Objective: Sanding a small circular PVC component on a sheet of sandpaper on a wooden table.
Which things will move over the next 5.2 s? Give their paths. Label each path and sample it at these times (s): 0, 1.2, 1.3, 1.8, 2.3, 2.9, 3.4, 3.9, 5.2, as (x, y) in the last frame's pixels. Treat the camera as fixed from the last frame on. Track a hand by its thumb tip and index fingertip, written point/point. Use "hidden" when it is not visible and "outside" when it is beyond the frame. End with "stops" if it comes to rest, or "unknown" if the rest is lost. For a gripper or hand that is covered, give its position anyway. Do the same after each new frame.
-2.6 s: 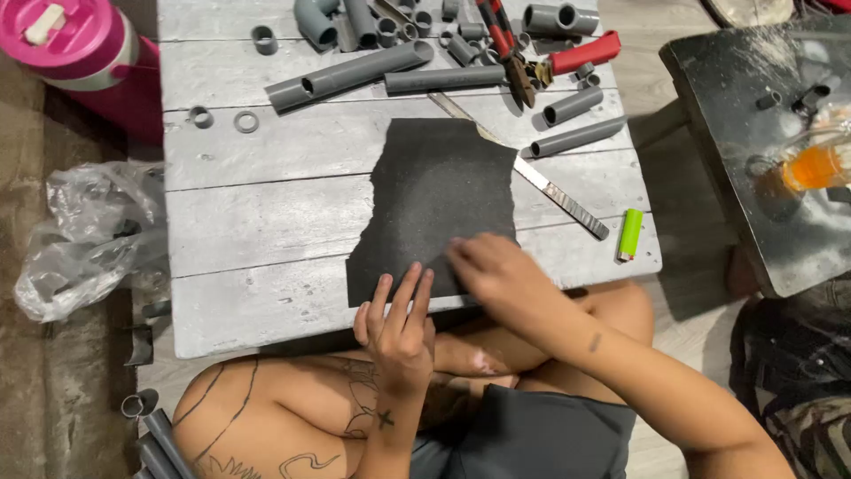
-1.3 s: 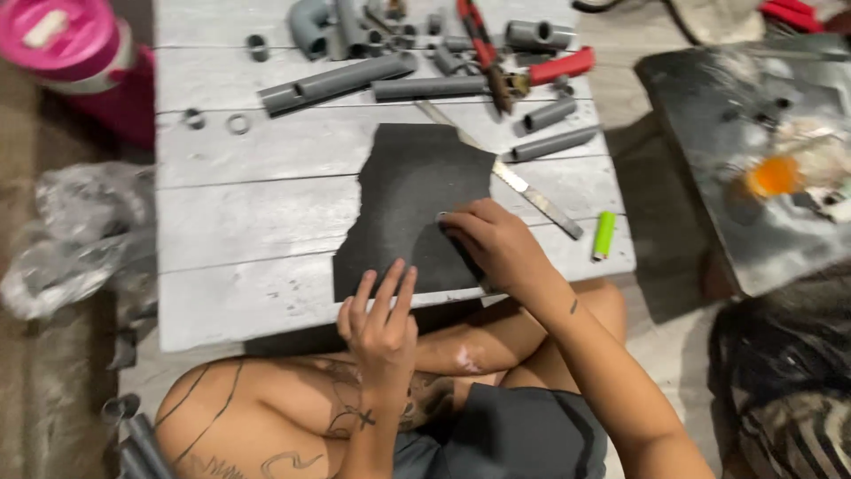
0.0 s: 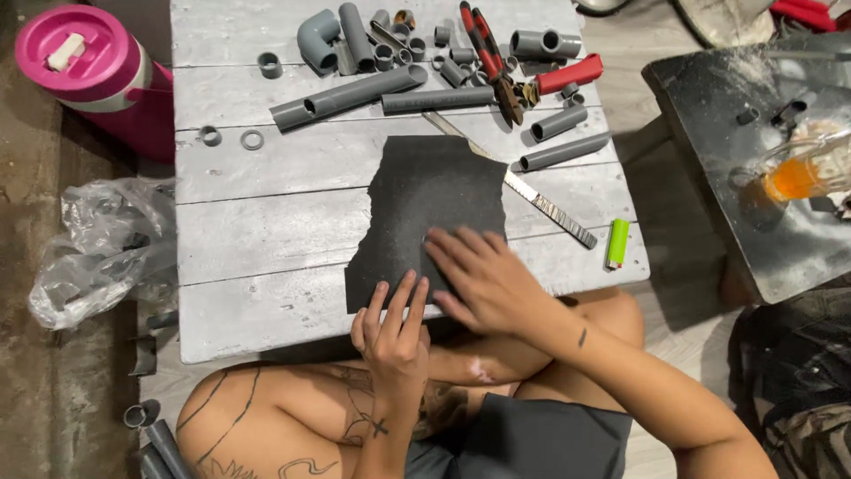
small thin gray PVC ring: (428, 238) (433, 227) (434, 227) hidden hidden (463, 290) (465, 273) (443, 257) hidden
left hand: (406, 306)/(425, 283) (400, 305)/(426, 283) (400, 307)/(426, 281) (399, 314)/(426, 281) (393, 314)/(422, 279) (476, 312)/(480, 303) (468, 289)/(475, 280) (442, 273)/(446, 267) (296, 389)/(255, 330)
right hand: (433, 296)/(427, 244) (441, 226)/(430, 210) (438, 227)/(432, 214) (444, 237)/(435, 228) (453, 240)/(452, 229) (481, 293)/(480, 295) (497, 289)/(494, 293) (471, 260)/(461, 267) (449, 322)/(433, 296)

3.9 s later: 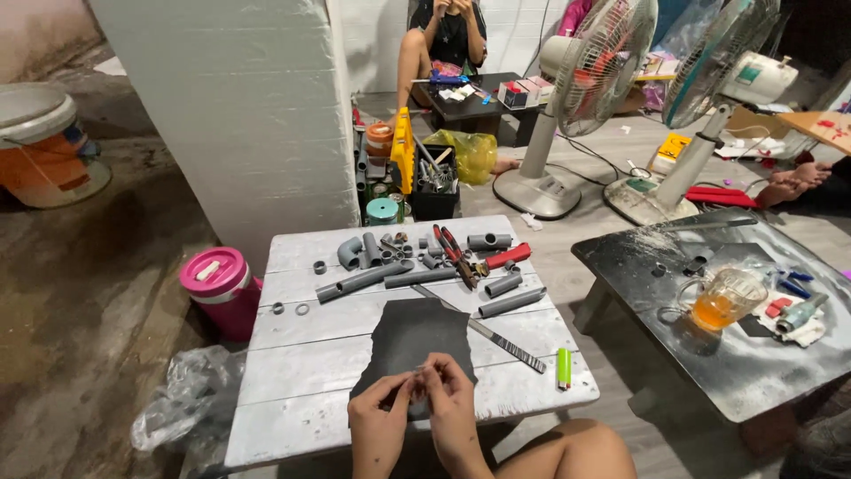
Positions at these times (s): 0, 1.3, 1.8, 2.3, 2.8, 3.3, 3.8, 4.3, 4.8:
small thin gray PVC ring: (419, 377) hidden (412, 399) (412, 399) (412, 399) (414, 392) (426, 395) (438, 381) (452, 374)
left hand: (412, 380)/(416, 378) (305, 445)/(288, 403) (202, 472)/(182, 429) outside (211, 474)/(175, 437) (374, 413)/(371, 387) (395, 404)/(381, 375) stops
right hand: (427, 366)/(423, 373) (414, 412)/(402, 391) (219, 453)/(218, 457) (236, 441)/(139, 470) outside/(267, 444) (424, 400)/(416, 396) (443, 397)/(436, 396) (446, 387)/(443, 390) (463, 391)/(448, 373)

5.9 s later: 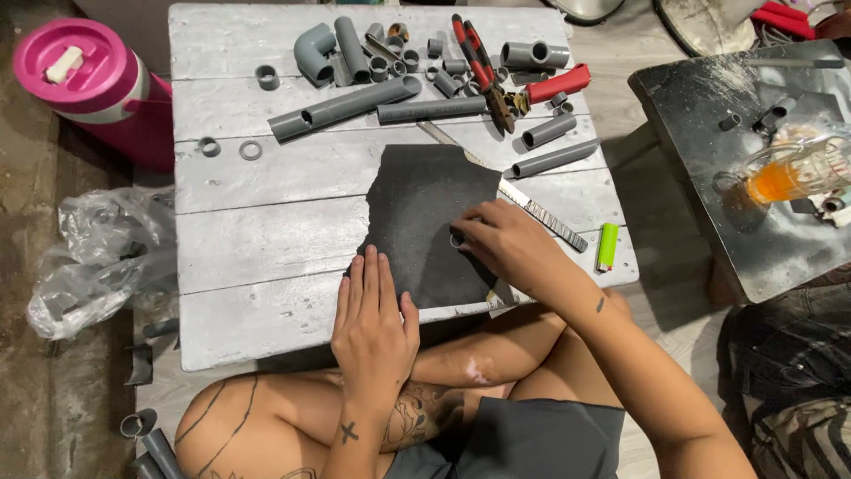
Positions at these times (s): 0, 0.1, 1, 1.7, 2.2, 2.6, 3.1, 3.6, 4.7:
small thin gray PVC ring: (456, 239) (457, 240) (431, 318) (435, 276) (435, 276) (434, 265) (433, 252) (432, 240) hidden
left hand: (401, 294)/(383, 255) (402, 294)/(383, 255) (426, 308)/(432, 303) (341, 243)/(331, 197) outside (376, 466)/(374, 259) (394, 263)/(387, 205) (410, 266)/(391, 222) (411, 268)/(390, 224)
right hand: (460, 247)/(453, 226) (461, 247)/(458, 230) (430, 325)/(431, 307) outside (592, 339)/(596, 337) outside/(518, 330) (434, 284)/(430, 255) (443, 256)/(436, 241) (441, 276)/(433, 259)

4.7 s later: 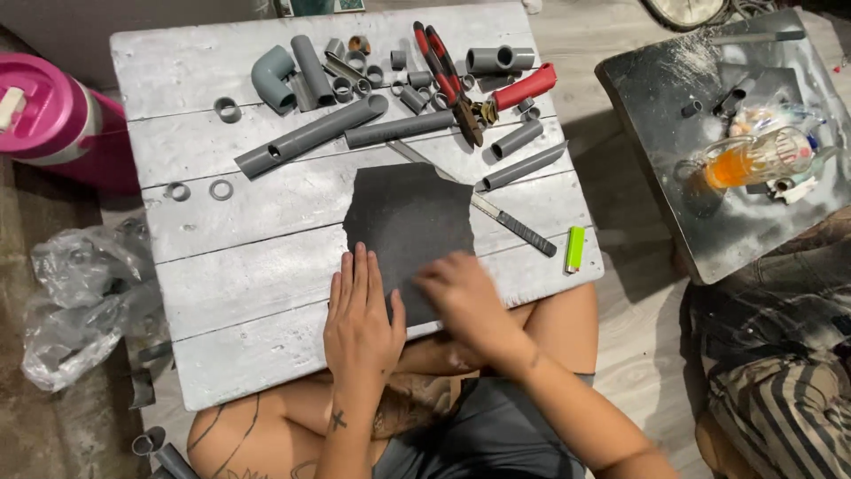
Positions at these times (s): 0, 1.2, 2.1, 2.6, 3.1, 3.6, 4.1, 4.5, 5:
left hand: (394, 293)/(371, 252) (396, 294)/(372, 255) (395, 298)/(374, 256) (394, 290)/(365, 252) (395, 294)/(368, 256) (394, 307)/(369, 257) stops
right hand: (424, 291)/(414, 276) (465, 250)/(455, 246) (418, 243)/(426, 245) (424, 287)/(433, 284) (407, 259)/(405, 260) (437, 224)/(436, 225) (451, 277)/(437, 260) (422, 303)/(430, 298) (410, 241)/(411, 240)

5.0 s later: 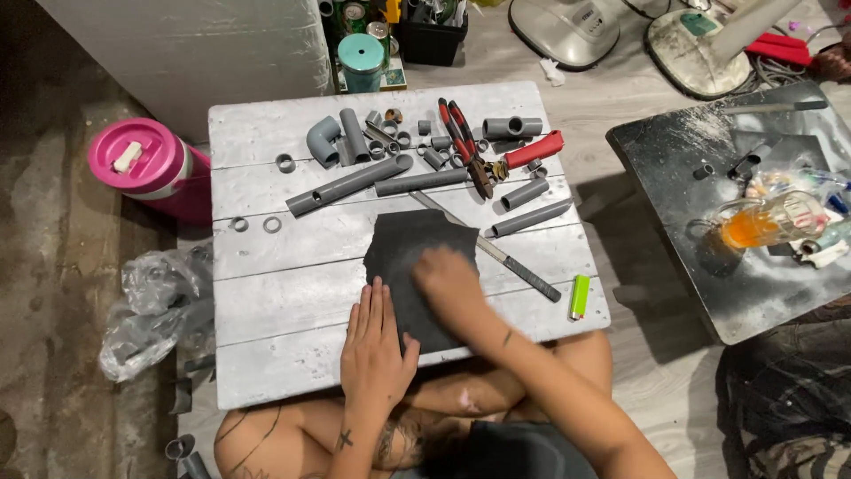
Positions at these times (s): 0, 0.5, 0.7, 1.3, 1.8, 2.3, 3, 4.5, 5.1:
small thin gray PVC ring: hidden hidden hidden hidden hidden hidden (435, 324) (444, 294) hidden
right hand: (425, 277)/(425, 276) (435, 327)/(433, 325) (428, 290)/(415, 282) (418, 331)/(416, 322) (420, 288)/(423, 294) (432, 347)/(429, 323) (452, 357)/(449, 331) (449, 314)/(441, 299) (446, 298)/(446, 286)

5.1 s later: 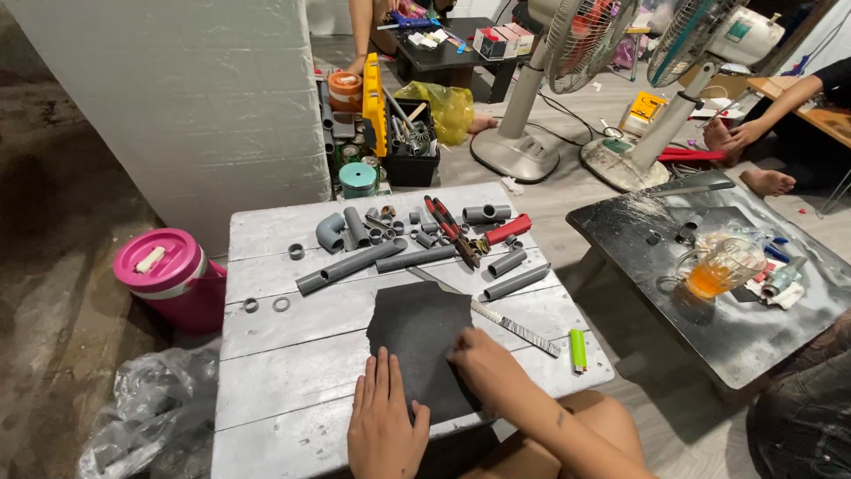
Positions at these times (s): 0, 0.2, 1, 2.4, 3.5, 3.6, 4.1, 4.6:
small thin gray PVC ring: hidden hidden (472, 373) hidden (490, 415) (496, 417) (483, 400) (468, 425)
left hand: (413, 406)/(391, 356) (415, 405)/(393, 357) (418, 403)/(398, 355) (414, 409)/(397, 359) (420, 412)/(400, 361) (423, 406)/(404, 362) (473, 406)/(469, 391) (456, 432)/(455, 427)
right hand: (454, 366)/(452, 355) (453, 358)/(441, 355) (498, 388)/(493, 364) (446, 389)/(435, 348) (504, 423)/(497, 425) (499, 423)/(498, 423) (490, 401)/(486, 399) (471, 424)/(469, 426)

